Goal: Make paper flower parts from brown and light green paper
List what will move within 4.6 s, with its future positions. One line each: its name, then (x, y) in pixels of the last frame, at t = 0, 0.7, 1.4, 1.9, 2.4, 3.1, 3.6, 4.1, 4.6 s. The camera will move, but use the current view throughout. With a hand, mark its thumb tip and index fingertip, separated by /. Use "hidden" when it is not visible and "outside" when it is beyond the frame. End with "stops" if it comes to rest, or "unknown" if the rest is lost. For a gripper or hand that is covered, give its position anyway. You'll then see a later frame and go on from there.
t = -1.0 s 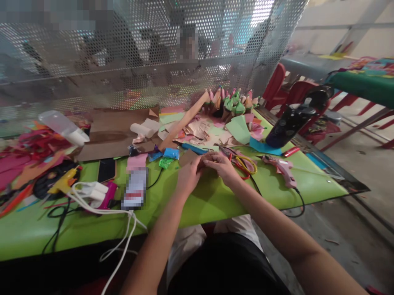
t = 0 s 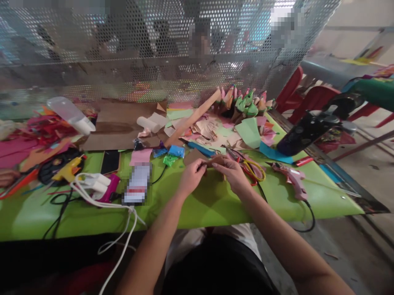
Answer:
left hand: (207, 166)/(209, 169) (207, 167)/(211, 169) (207, 171)/(211, 158) (210, 167)/(211, 159) (213, 169)/(213, 161) (212, 168)/(213, 160) (207, 166)/(211, 161) (205, 167)/(211, 163) (205, 167)/(205, 172)
right hand: (212, 164)/(209, 165) (212, 164)/(212, 165) (214, 162)/(215, 167) (216, 164)/(216, 163) (216, 165)/(217, 163) (218, 163)/(218, 165) (216, 165)/(216, 166) stops

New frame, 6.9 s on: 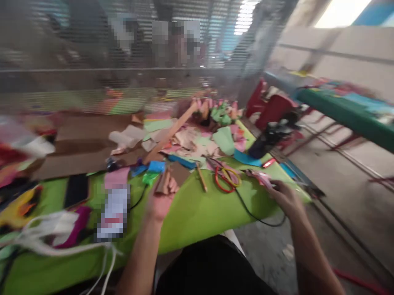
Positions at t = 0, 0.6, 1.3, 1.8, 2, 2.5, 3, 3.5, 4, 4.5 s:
pink hot glue gun: hidden (271, 175) (207, 171) (203, 172) (199, 174) (197, 174) (199, 173) (200, 173) (201, 173) (204, 172)

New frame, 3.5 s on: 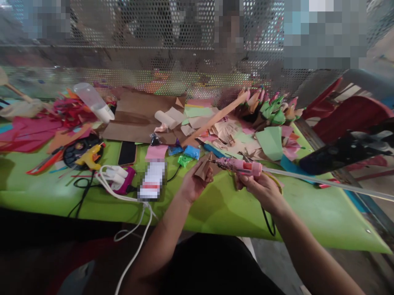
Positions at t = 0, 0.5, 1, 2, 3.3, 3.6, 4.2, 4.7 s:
brown paper cone: (204, 168) (203, 168) (203, 169) (204, 169) (214, 173) (213, 175) (216, 176) (215, 187)
pink hot glue gun: (244, 168) (243, 168) (246, 168) (250, 167) hidden (311, 192) stops
thin yellow-brown stick tool: (237, 183) (237, 183) (237, 183) (237, 183) (237, 183) (237, 183) (237, 183) (256, 187)
left hand: (202, 162)/(209, 163) (202, 162)/(209, 164) (202, 162)/(209, 160) (202, 160)/(210, 162) (214, 166)/(215, 168) (216, 169)/(216, 170) (217, 173)/(215, 172) (220, 184)/(217, 183)
right hand: (240, 176)/(240, 188) (239, 175)/(238, 186) (242, 176)/(240, 185) (245, 174)/(241, 183) (268, 173)/(265, 169) (222, 163)/(223, 163) (238, 165)/(239, 166) (247, 179)/(240, 174)

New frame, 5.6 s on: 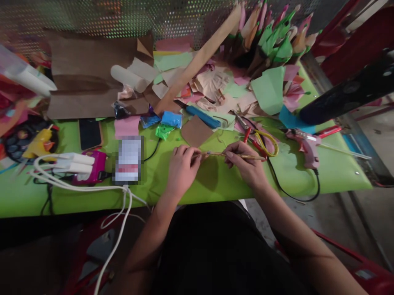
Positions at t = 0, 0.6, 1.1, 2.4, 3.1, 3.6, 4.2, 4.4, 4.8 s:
thin yellow-brown stick tool: (237, 156) (233, 159) (227, 162) (227, 168) (219, 173) (227, 166) (229, 163) (227, 166) (226, 166)
left hand: (199, 156)/(199, 156) (194, 162)/(201, 156) stops
right hand: (225, 153)/(226, 156) (221, 156)/(222, 159) (218, 159)/(220, 162) (220, 165)/(220, 165) (215, 170)/(214, 169) (222, 162)/(221, 161) (223, 161)/(222, 160) (223, 163)/(222, 162) (220, 164)/(220, 163)

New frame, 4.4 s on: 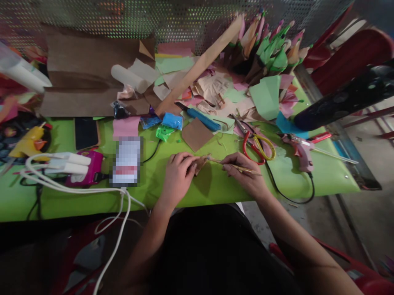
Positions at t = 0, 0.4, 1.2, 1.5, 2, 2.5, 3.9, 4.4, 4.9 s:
right hand: (224, 165)/(223, 164) (222, 167)/(221, 166) (218, 171)/(216, 170) (219, 169)/(218, 169) (224, 163)/(223, 163) (221, 165)/(220, 165) (226, 160)/(225, 160) stops

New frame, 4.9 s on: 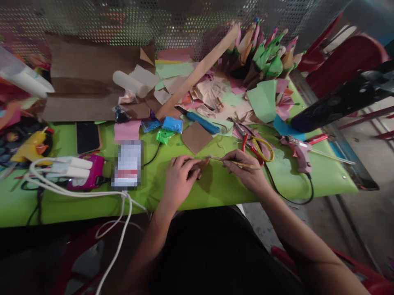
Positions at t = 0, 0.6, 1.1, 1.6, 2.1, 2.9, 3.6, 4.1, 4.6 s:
brown paper cone: (202, 164) (201, 165) (202, 165) (199, 166) (200, 134) (222, 118) (225, 122) (217, 112) (226, 114)
thin yellow-brown stick tool: (236, 163) (235, 166) (240, 161) (228, 151) stops
left hand: (196, 169)/(200, 162) (196, 169)/(201, 162) (195, 169)/(200, 162) (194, 169)/(199, 160) (199, 136)/(187, 124) (201, 113)/(199, 111) (206, 122)/(204, 122) (199, 116)/(193, 118) (211, 127)/(210, 114)
right hand: (224, 162)/(225, 163) (223, 166)/(222, 166) (228, 160)/(226, 160) (235, 153)/(223, 144) (202, 154)/(205, 134) (230, 119)/(226, 122) (230, 123)/(230, 127) (235, 117)/(232, 111) (236, 114)/(236, 123)

